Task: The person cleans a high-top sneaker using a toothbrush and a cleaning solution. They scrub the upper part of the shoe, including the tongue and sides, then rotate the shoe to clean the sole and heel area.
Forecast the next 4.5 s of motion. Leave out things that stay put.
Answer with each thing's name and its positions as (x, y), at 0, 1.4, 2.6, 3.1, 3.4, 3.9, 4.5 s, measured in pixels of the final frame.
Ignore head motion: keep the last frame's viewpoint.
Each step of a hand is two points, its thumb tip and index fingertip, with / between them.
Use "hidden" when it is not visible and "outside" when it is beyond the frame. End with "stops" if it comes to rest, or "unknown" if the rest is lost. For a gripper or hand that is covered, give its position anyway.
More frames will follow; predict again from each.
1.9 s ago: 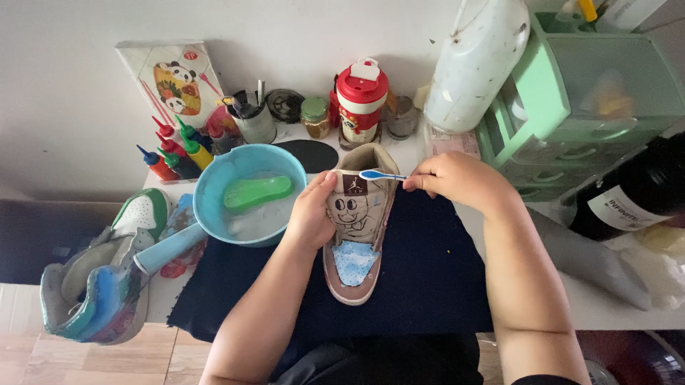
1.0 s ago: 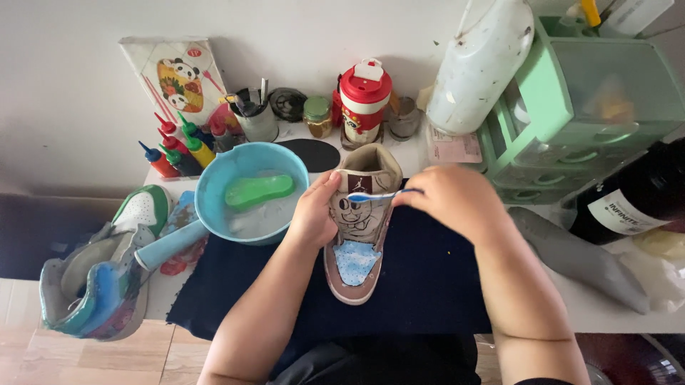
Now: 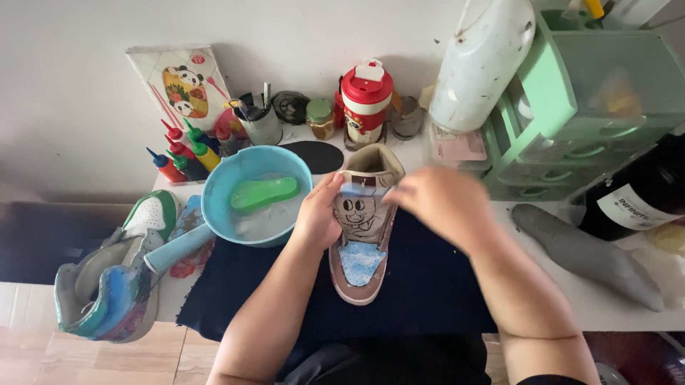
blue and white toothbrush: (377, 191) (393, 189) (387, 202) (392, 194) (390, 196) (383, 195) (403, 185)
right hand: (389, 197)/(405, 202) (405, 191)/(416, 191) (395, 206)/(404, 203) (399, 199)/(409, 199) (400, 199)/(407, 200) (391, 198)/(400, 200) (413, 190)/(420, 187)

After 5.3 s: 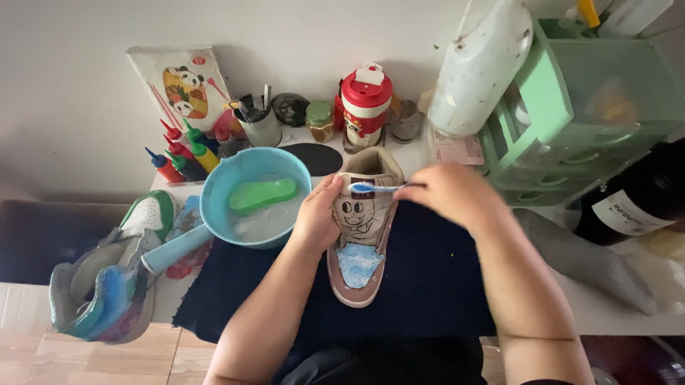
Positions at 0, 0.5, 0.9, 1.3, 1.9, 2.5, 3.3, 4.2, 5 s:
blue and white toothbrush: (386, 188) (391, 182) (388, 180) (384, 181) (386, 178) (394, 173) (396, 180) (382, 198) (387, 208)
right hand: (398, 200)/(410, 201) (400, 189)/(410, 195) (394, 188)/(405, 194) (388, 186)/(400, 192) (391, 182)/(407, 183) (401, 177)/(415, 174) (409, 185)/(421, 184) (391, 203)/(401, 201) (397, 216)/(407, 214)

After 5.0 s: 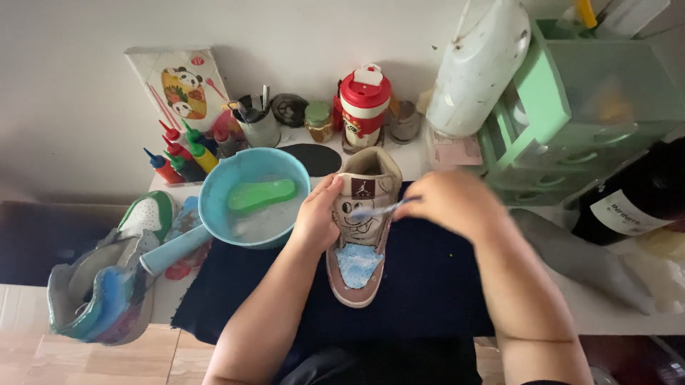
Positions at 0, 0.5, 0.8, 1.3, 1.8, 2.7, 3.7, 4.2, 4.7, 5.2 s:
blue and white toothbrush: (385, 209) (381, 224) (392, 211) (402, 195) (399, 207) (412, 199) (383, 210) (375, 202) (391, 180) (384, 181)
left hand: (335, 178)/(346, 176) (339, 177)/(350, 173) (336, 179)/(346, 175) (339, 177)/(350, 173) (341, 176)/(354, 173) (342, 175)/(352, 173) (344, 172)/(358, 173) (345, 173)/(359, 165) (339, 175)/(361, 167) (319, 169)/(360, 167)
right hand: (395, 216)/(405, 215) (390, 224)/(401, 220) (399, 214)/(416, 209) (416, 191)/(420, 185) (413, 191)/(419, 190) (431, 190)/(444, 182) (396, 206)/(413, 194) (393, 200)/(407, 196) (408, 185)/(424, 182) (401, 185)/(420, 186)

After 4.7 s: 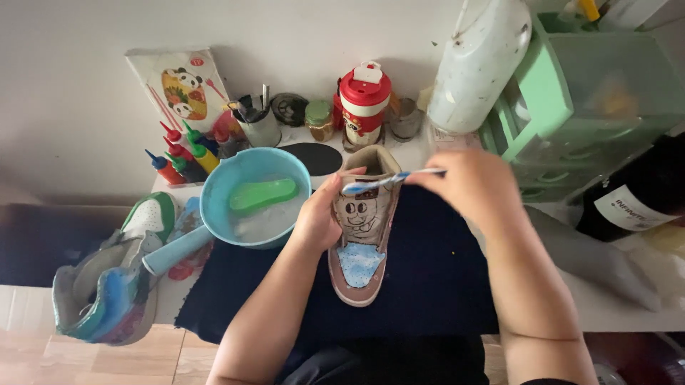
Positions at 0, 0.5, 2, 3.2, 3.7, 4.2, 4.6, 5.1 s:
blue and white toothbrush: (393, 179) (385, 179) (384, 195) (387, 212) (388, 214) (408, 204) (400, 207) (392, 206)
left hand: (340, 174)/(362, 166) (320, 168)/(362, 166) (312, 170)/(365, 169) (339, 172)/(367, 169) stops
right hand: (410, 183)/(427, 180) (403, 183)/(423, 184) (401, 196)/(417, 196) (402, 208)/(417, 205) (405, 210)/(417, 206) (418, 204)/(436, 202) (413, 204)/(427, 199) (408, 203)/(422, 197)

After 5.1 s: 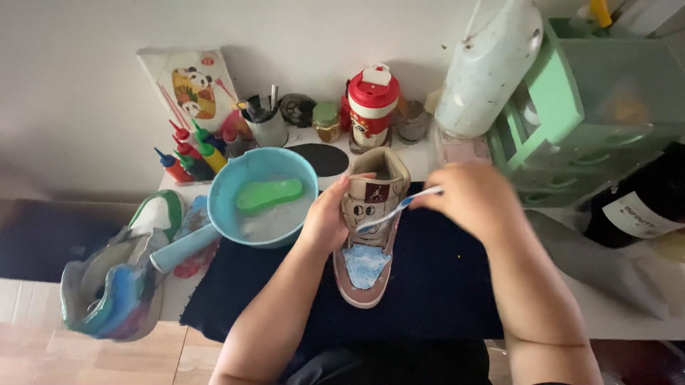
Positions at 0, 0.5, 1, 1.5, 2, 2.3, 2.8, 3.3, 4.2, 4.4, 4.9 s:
blue and white toothbrush: (399, 207) (403, 205) (409, 197) (397, 196) (398, 187) (404, 180) (391, 204) (407, 201) (410, 208) (419, 200) (414, 205)
right hand: (416, 205)/(429, 199) (420, 202)/(435, 197) (419, 197)/(439, 190) (412, 196)/(428, 192) (413, 190)/(428, 188) (421, 187)/(437, 187) (408, 200)/(423, 200) (423, 201)/(437, 201) (422, 199)/(433, 190) (431, 194)/(448, 186) (428, 199)/(444, 192)

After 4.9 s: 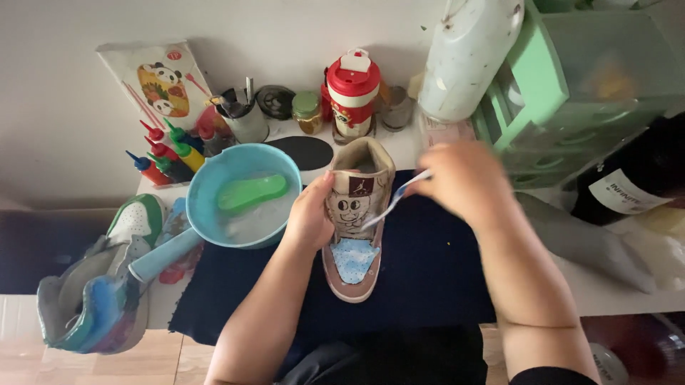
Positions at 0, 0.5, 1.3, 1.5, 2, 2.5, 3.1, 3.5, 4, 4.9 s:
blue and white toothbrush: (396, 197) (375, 206) (385, 182) (372, 187) (423, 145) (377, 177) (387, 166) (392, 169) (397, 169) (395, 177)
left hand: (327, 173)/(342, 172) (330, 173)/(345, 170) (332, 169)/(346, 167) (331, 167)/(346, 167) (330, 175)/(354, 171) (327, 171)/(345, 168) (303, 164)/(351, 158) (304, 167)/(348, 161) stops
right hand: (409, 190)/(426, 182) (389, 199)/(405, 187) (398, 183)/(421, 178) (389, 186)/(411, 187) (436, 149)/(462, 156) (393, 178)/(413, 177) (399, 170)/(426, 179) (406, 173)/(427, 180) (407, 172)/(432, 178) (407, 179)/(426, 176)

